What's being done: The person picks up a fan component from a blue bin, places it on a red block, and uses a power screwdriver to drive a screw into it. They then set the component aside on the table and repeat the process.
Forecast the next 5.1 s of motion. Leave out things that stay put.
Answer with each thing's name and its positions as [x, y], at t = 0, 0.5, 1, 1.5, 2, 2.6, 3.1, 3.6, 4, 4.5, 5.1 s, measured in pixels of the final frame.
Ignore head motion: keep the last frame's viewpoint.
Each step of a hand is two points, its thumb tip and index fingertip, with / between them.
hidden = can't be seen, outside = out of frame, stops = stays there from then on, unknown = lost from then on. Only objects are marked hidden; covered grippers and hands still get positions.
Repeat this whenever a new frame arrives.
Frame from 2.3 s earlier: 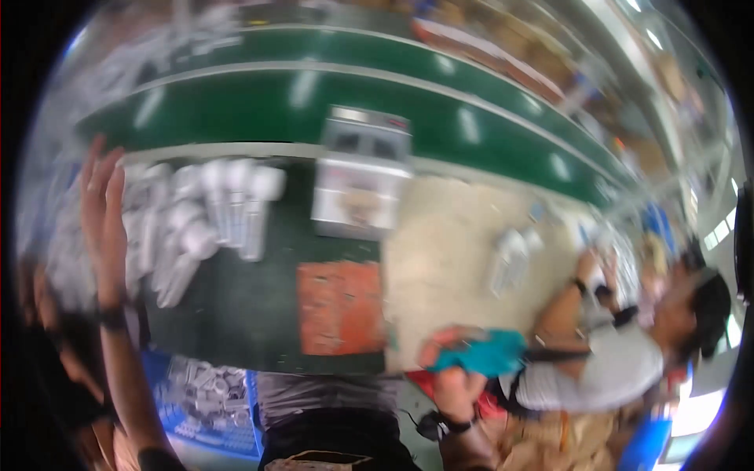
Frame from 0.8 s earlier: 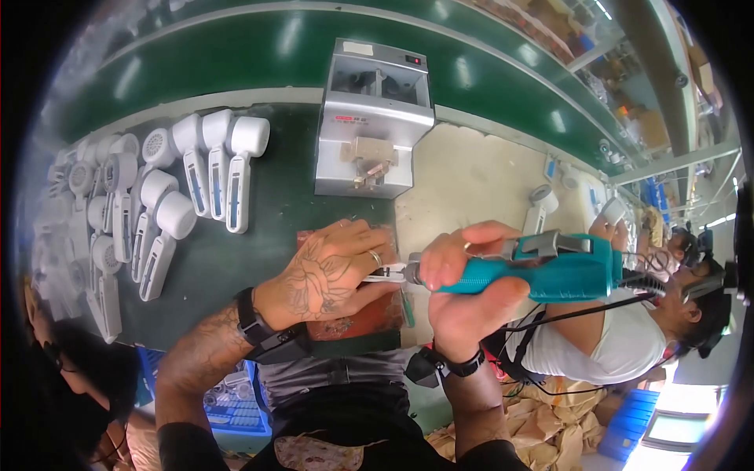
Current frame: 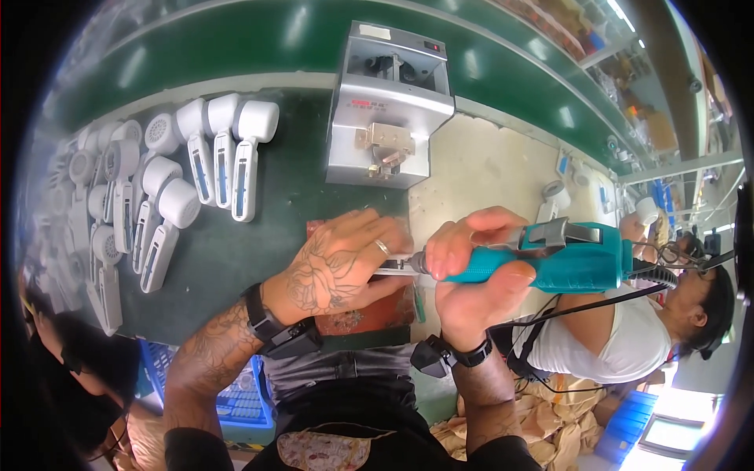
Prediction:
teal power screwdriver: [530, 261] [538, 263] [568, 256] [477, 93] [539, 211] [517, 201] [494, 103] [552, 212] [527, 251] [527, 247] [526, 361]
white handheld fan: [395, 266] [398, 271] [400, 263] [383, 253] [400, 254] [399, 250] [383, 258] [396, 261] [398, 261] [403, 259] [122, 247]
left hand: [399, 276]/[399, 250] [402, 280]/[383, 264] [398, 275]/[398, 250] [390, 274]/[402, 235] [398, 272]/[399, 236] [397, 274]/[396, 236] [379, 262]/[395, 236] [385, 262]/[401, 232] [380, 266]/[399, 236] [383, 263]/[391, 243] [163, 248]/[143, 215]
right hand: [539, 284]/[470, 214] [513, 282]/[464, 205] [573, 283]/[494, 189] [427, 90]/[405, 88] [509, 224]/[461, 176] [465, 212]/[449, 200] [449, 89]/[425, 87] [540, 200]/[480, 168] [498, 264]/[461, 214] [484, 254]/[459, 232] [572, 384]/[533, 346]

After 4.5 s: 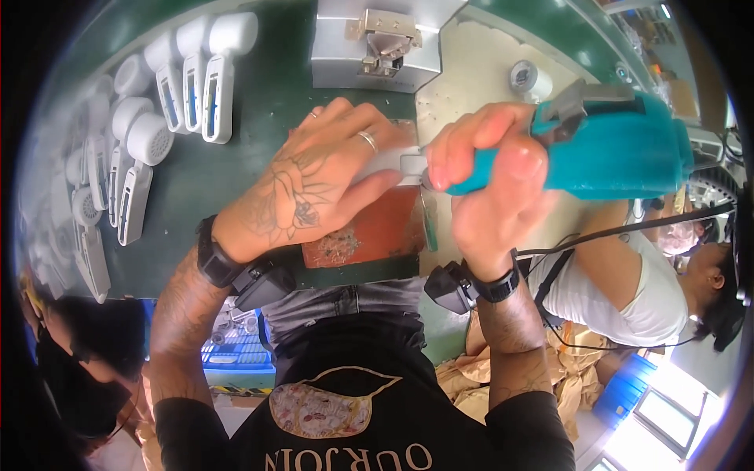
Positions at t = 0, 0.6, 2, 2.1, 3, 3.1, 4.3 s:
teal power screwdriver: [577, 153] [559, 314] [578, 305] [580, 305] outside outside [543, 65]
white handheld fan: [403, 165] [110, 169] hidden hidden hidden hidden hidden
white handheld fan: [529, 82] [529, 82] [519, 134] [517, 142] [395, 156] [396, 156] [402, 153]
left hand: [381, 179]/[390, 155] [122, 193]/[104, 164] [510, 143]/[509, 122] [503, 152]/[503, 130] [378, 175]/[396, 131] [379, 177]/[396, 132] [390, 173]/[391, 128]
right hand: [522, 152]/[479, 130] [607, 349]/[571, 295] [542, 334]/[526, 260] [544, 331]/[528, 257] outside outside [495, 48]/[458, 65]

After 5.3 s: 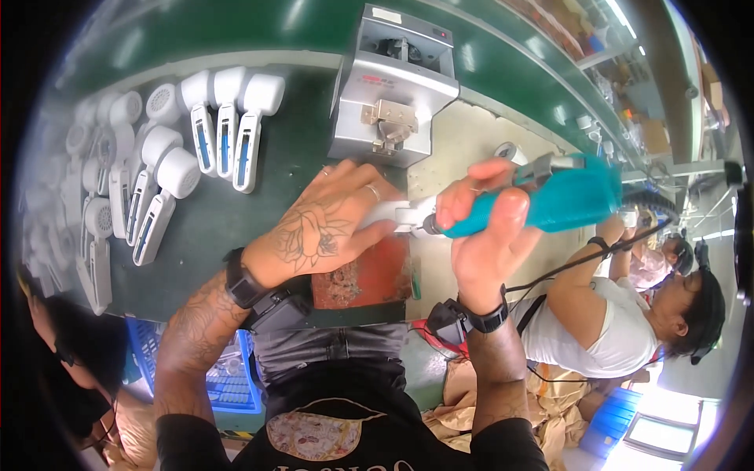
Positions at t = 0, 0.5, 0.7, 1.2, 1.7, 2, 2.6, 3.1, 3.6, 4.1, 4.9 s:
teal power screwdriver: [542, 200] [525, 192] [518, 191] [540, 315] [542, 309] [535, 314] [526, 292] [551, 260] [538, 241] [536, 242] [545, 242]
white handheld fan: [401, 215] [398, 214] [398, 212] [255, 178] hidden hidden hidden hidden hidden hidden hidden
white handheld fan: [508, 154] [508, 154] [508, 154] [508, 154] [508, 154] [508, 154] [509, 216] [426, 237] [395, 243] stops
left hand: [384, 225]/[395, 202] [386, 224]/[395, 195] [386, 223]/[396, 195] [237, 225]/[210, 189] unknown
right hand: [522, 202]/[473, 171] [479, 190]/[453, 189] [472, 187]/[447, 185] [581, 330]/[539, 296] [537, 317]/[496, 286] [514, 340]/[485, 288] [498, 300]/[489, 270] [538, 262]/[505, 221] [550, 265]/[479, 197] [542, 260]/[472, 195] [551, 262]/[481, 187]

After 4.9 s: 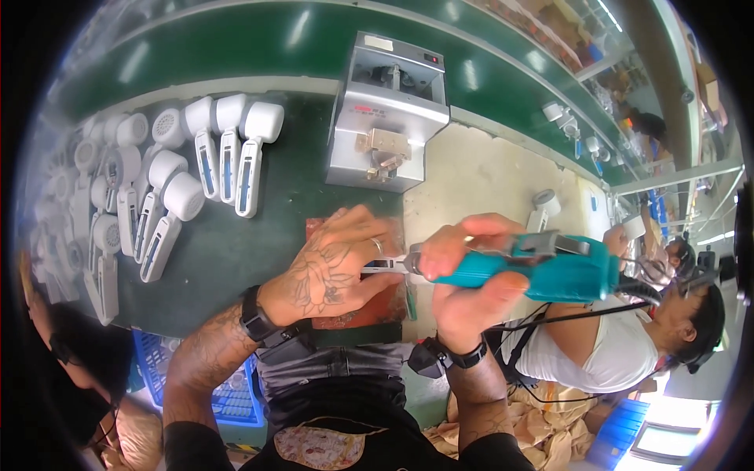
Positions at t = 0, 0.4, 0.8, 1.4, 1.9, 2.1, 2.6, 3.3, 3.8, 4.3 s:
teal power screwdriver: [528, 268] [496, 125] [465, 111] [509, 209] [504, 205] [522, 187] [463, 110] [530, 258] [547, 314] [550, 295]
white handheld fan: [386, 266] [396, 260] [383, 255] [395, 257] [397, 254] [399, 255] [387, 254] [398, 255] [409, 251] [410, 250]
left hand: [392, 278]/[394, 251] [386, 278]/[395, 244] [382, 272]/[391, 235] [386, 274]/[393, 233] [388, 271]/[391, 238] [386, 268]/[394, 237] [374, 267]/[389, 236] [380, 263]/[396, 233] [384, 268]/[407, 236] [377, 261]/[395, 232]
right hand: [530, 289]/[467, 215] [467, 108]/[431, 103] [431, 106]/[409, 113] [470, 215]/[444, 191] [462, 202]/[441, 202] [490, 167]/[456, 160] [429, 102]/[406, 111] [506, 256]/[463, 214] [567, 330]/[505, 268] [552, 304]/[492, 245]

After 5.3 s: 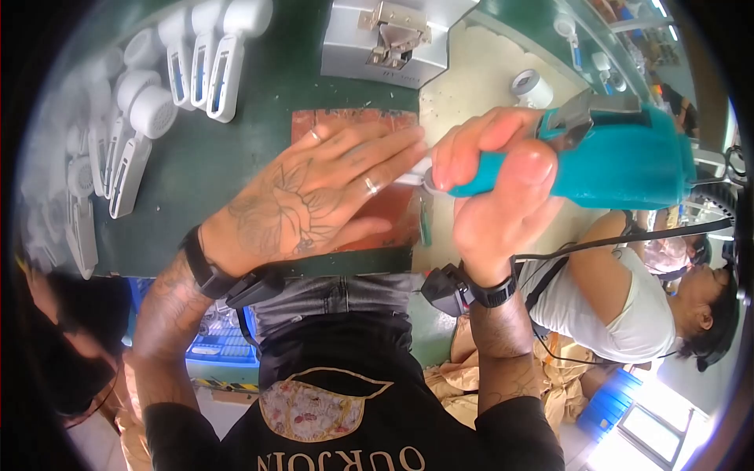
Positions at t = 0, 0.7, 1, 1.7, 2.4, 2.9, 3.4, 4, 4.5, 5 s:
teal power screwdriver: [577, 159] [599, 299] [580, 306] [580, 305] [584, 316] [586, 263] [590, 14] [564, 25] [582, 108] [560, 97]
white handheld fan: [412, 175] [430, 221] [52, 168] hidden hidden hidden hidden hidden hidden hidden
white handheld fan: [530, 89] [530, 89] [530, 89] [530, 89] [530, 89] [535, 158] [416, 160] [403, 154] stops
left hand: [377, 222]/[421, 147] [383, 227]/[405, 188] [73, 200]/[64, 184] [41, 202]/[40, 202] [548, 139]/[521, 107] [487, 157]/[478, 138] [400, 188]/[411, 141] stops
right hand: [538, 154]/[483, 130] [626, 326]/[578, 259] [613, 334]/[544, 268] [594, 330]/[533, 259] [563, 354]/[533, 276] [575, 276]/[546, 215] outside outside/[465, 3] [549, 96]/[495, 79] [513, 83]/[475, 87]

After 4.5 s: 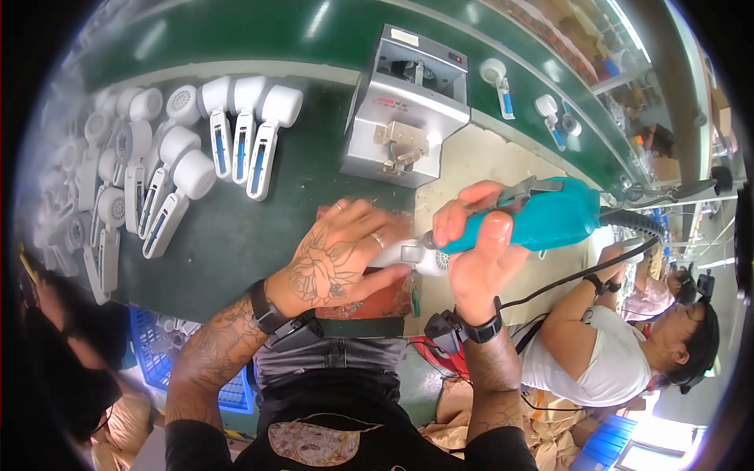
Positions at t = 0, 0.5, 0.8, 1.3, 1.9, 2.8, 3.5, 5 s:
teal power screwdriver: [528, 220] [514, 212] [531, 137] [536, 181] [524, 259] [509, 364] [489, 332] [532, 305]
white handheld fan: [409, 253] [406, 252] [408, 251] [407, 255] [405, 252] [404, 282] [97, 254] hidden
left hand: [400, 270]/[407, 236] [399, 268]/[405, 234] [392, 267]/[402, 233] [391, 261]/[406, 232] [387, 268]/[404, 232] [385, 301]/[390, 275] [108, 275]/[96, 264] unknown
right hand: [500, 221]/[470, 197] [479, 210]/[456, 203] [495, 109]/[460, 111] [501, 161]/[465, 153] [495, 265]/[467, 230] [493, 370]/[478, 337] [471, 339]/[457, 311] [521, 318]/[501, 279]

